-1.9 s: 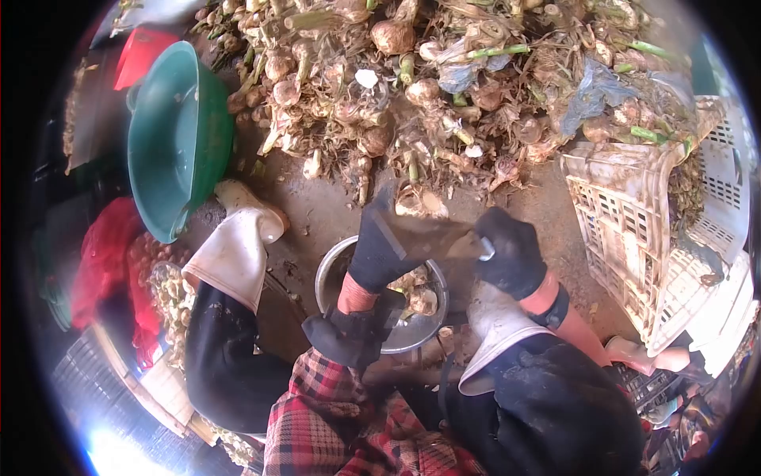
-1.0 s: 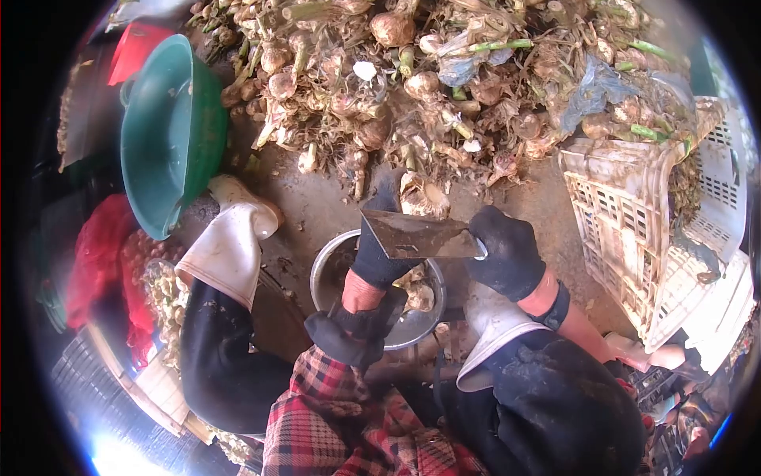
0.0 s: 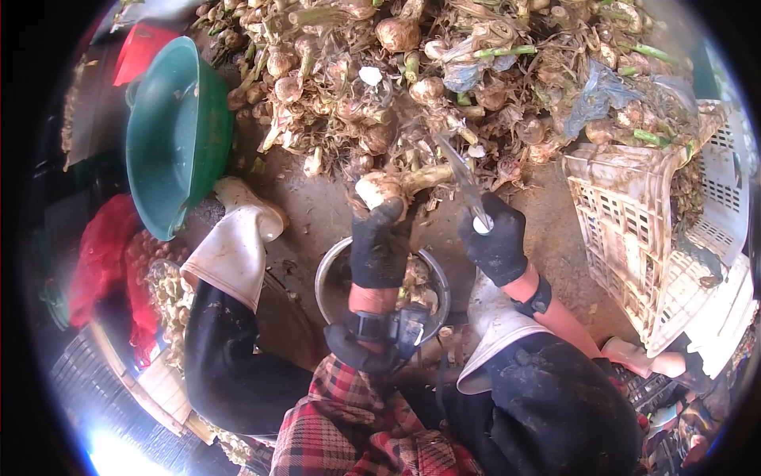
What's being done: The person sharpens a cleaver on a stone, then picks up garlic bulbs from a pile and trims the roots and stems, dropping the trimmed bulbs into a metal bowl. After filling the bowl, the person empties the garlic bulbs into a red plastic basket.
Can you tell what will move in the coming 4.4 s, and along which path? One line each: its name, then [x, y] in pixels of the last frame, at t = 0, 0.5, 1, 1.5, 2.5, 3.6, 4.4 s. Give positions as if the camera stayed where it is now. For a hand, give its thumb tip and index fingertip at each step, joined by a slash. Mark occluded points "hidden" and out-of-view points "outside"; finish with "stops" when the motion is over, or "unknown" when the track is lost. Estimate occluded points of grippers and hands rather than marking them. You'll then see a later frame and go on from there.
steel cleaver: [461, 176] [455, 116] [441, 219] [414, 223] [443, 186] [405, 211] [477, 181]
garlic bulb: [380, 192] [410, 281] hidden hidden hidden hidden hidden
garlic bulb: [426, 90] [426, 90] [405, 180] [413, 194] [378, 218] hidden hidden
garlic bulb: [377, 138] [377, 138] [377, 138] [377, 138] [377, 138] [399, 182] [416, 222]
left hand: [392, 203]/[385, 174] [404, 278]/[392, 235] [420, 182]/[418, 168] [426, 234]/[424, 213] [380, 225]/[388, 196] [415, 230]/[393, 183] [442, 253]/[433, 210]
right hand: [465, 211]/[472, 211] [472, 144]/[485, 136] [459, 233]/[467, 221] [467, 238]/[469, 215] [449, 210]/[459, 209] [455, 227]/[463, 215] [497, 206]/[503, 202]

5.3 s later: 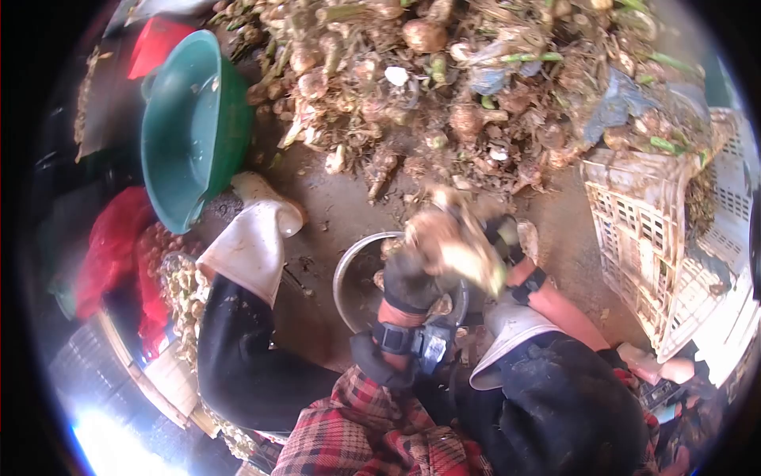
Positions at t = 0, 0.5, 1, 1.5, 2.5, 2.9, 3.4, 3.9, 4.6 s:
steel cleaver: [471, 189] [455, 193] [419, 206] [439, 230] hidden hidden [425, 196] [430, 216] [464, 174]
garlic bulb: [385, 163] [387, 161] [428, 184] [441, 211] [406, 250] hidden hidden hidden hidden
garlic bulb: [335, 161] [335, 161] [335, 161] [335, 161] [335, 161] [335, 161] [381, 170] [435, 190] [397, 179]
left hand: [410, 269]/[444, 223] [397, 167]/[375, 156] [435, 210]/[417, 170] [453, 231]/[466, 218] [391, 269]/[413, 238] [320, 164]/[326, 179] [396, 187]/[376, 149] [447, 228]/[451, 207] [424, 184]/[411, 169]
right hand: [469, 236]/[472, 226] [470, 227]/[481, 226] [466, 228]/[471, 209] [474, 237]/[480, 220] [448, 238]/[456, 229] [460, 241]/[464, 235] [454, 217]/[464, 205] [477, 228]/[484, 213] [471, 206]/[482, 208]

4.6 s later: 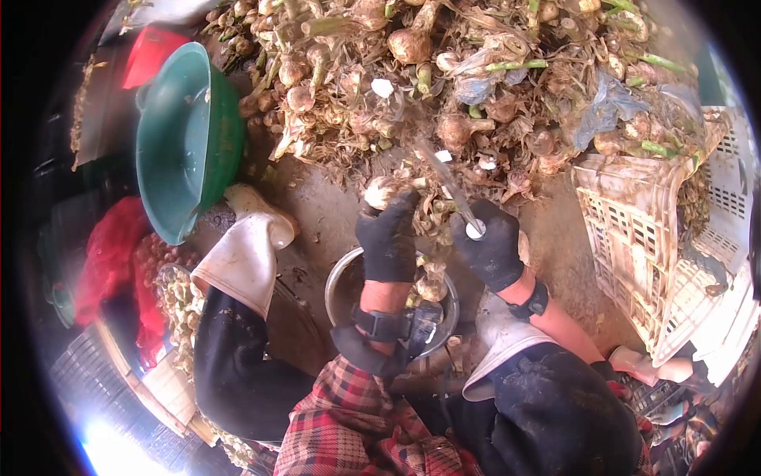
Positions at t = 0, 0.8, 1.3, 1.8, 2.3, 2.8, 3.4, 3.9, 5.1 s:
steel cleaver: [449, 187] [442, 205] [473, 140] [430, 222] [435, 244] [436, 247] [453, 195] [478, 148] [509, 185]
garlic bulb: [383, 193] [383, 261] hidden hidden hidden hidden hidden hidden hidden
garlic bulb: [454, 129] [454, 129] [447, 143] [431, 188] [433, 219] [435, 218] [407, 215] hidden hidden
left hand: [410, 197]/[397, 182] [387, 270]/[387, 263] [435, 187]/[419, 173] [451, 239]/[452, 210] [450, 255]/[451, 236] [448, 259]/[450, 223] [421, 232]/[414, 199] [462, 177]/[449, 139] [466, 220]/[438, 161]
right hand: [457, 219]/[468, 220] [466, 224]/[472, 213] [474, 156]/[479, 150] [480, 237]/[485, 225] [474, 247]/[477, 227] [469, 248]/[479, 233] [463, 221]/[474, 223] [492, 178]/[502, 166] [497, 217]/[509, 207]

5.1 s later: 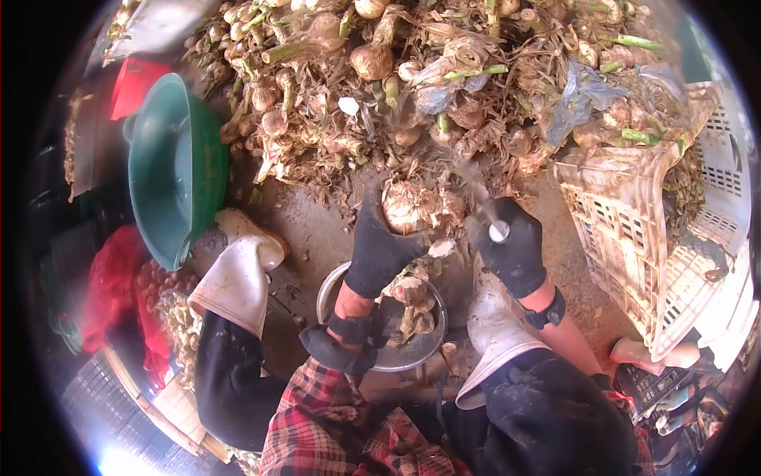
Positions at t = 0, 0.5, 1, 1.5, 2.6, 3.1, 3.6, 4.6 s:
steel cleaver: [478, 193] [419, 251] [476, 209] [432, 258] [456, 198] [487, 169] [510, 185] [474, 177]
garlic bulb: [408, 206] [414, 213] [417, 236] [428, 235] [387, 225] [399, 304] hidden hidden
left hand: [436, 233]/[405, 176] [435, 251]/[439, 234] [438, 276]/[410, 208] [445, 277]/[439, 242] [395, 244]/[390, 213] [399, 287]/[387, 260] [444, 280]/[452, 262] [437, 191]/[431, 164]
right hand: [467, 227]/[480, 216] [467, 255]/[472, 238] [490, 230]/[499, 221] [464, 261]/[468, 242] [453, 229]/[462, 229] [497, 197]/[510, 186] [507, 219]/[523, 207] [466, 223]/[487, 197]

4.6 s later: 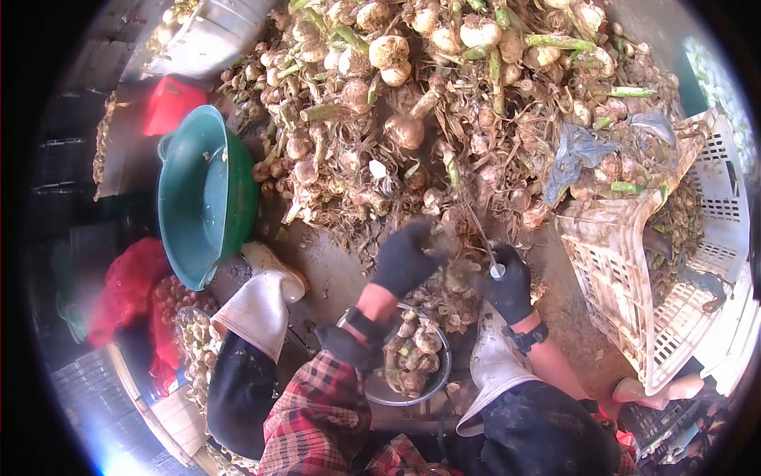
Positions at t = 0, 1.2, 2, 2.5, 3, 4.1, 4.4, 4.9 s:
steel cleaver: [479, 232] [421, 277] [459, 267] [476, 262] [429, 243] [417, 276] [392, 291] [399, 302]
garlic bulb: [404, 130] [430, 245] [433, 310] [403, 273] [394, 294] hidden hidden hidden
garlic bulb: hidden hidden hidden hidden hidden [394, 248] [405, 256] [408, 269]
left hand: [445, 245]/[442, 220] [450, 277]/[415, 224] [450, 339]/[435, 283] [419, 281]/[408, 252] [360, 314]/[392, 277] [404, 277]/[397, 250] [414, 298]/[412, 274] [414, 304]/[413, 282]
right hand: [470, 273]/[490, 250] [475, 290]/[480, 279] [497, 272]/[505, 260] [487, 274]/[493, 273] [438, 287]/[445, 281] [420, 305]/[426, 300] [443, 297]/[442, 287] [447, 306]/[444, 289]

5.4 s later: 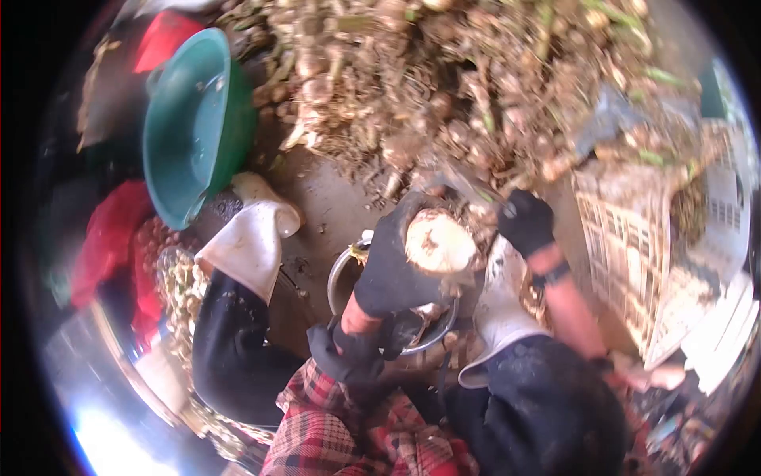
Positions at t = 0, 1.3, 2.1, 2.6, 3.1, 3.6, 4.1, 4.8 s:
steel cleaver: [478, 190] [435, 191] [455, 182] [426, 216] [431, 235] [427, 243] [441, 212] [468, 188]
garlic bulb: [439, 242] [408, 228] [428, 299] hidden hidden hidden hidden hidden
garlic bulb: [401, 150] [401, 150] [397, 162] [425, 191] [434, 211] [434, 218] [428, 233] [426, 231]
left hand: [462, 276]/[441, 210] [382, 256]/[403, 218] [420, 176]/[383, 141] [439, 225]/[437, 208] [451, 244]/[445, 225] [444, 266]/[437, 232] [445, 259]/[431, 218] [408, 249]/[425, 209]
right hand: [503, 205]/[508, 205] [441, 223]/[450, 219] [464, 211]/[473, 208] [471, 228]/[474, 208] [468, 236]/[473, 221] [476, 227]/[482, 216] [477, 228]/[482, 217] [473, 204]/[481, 207]

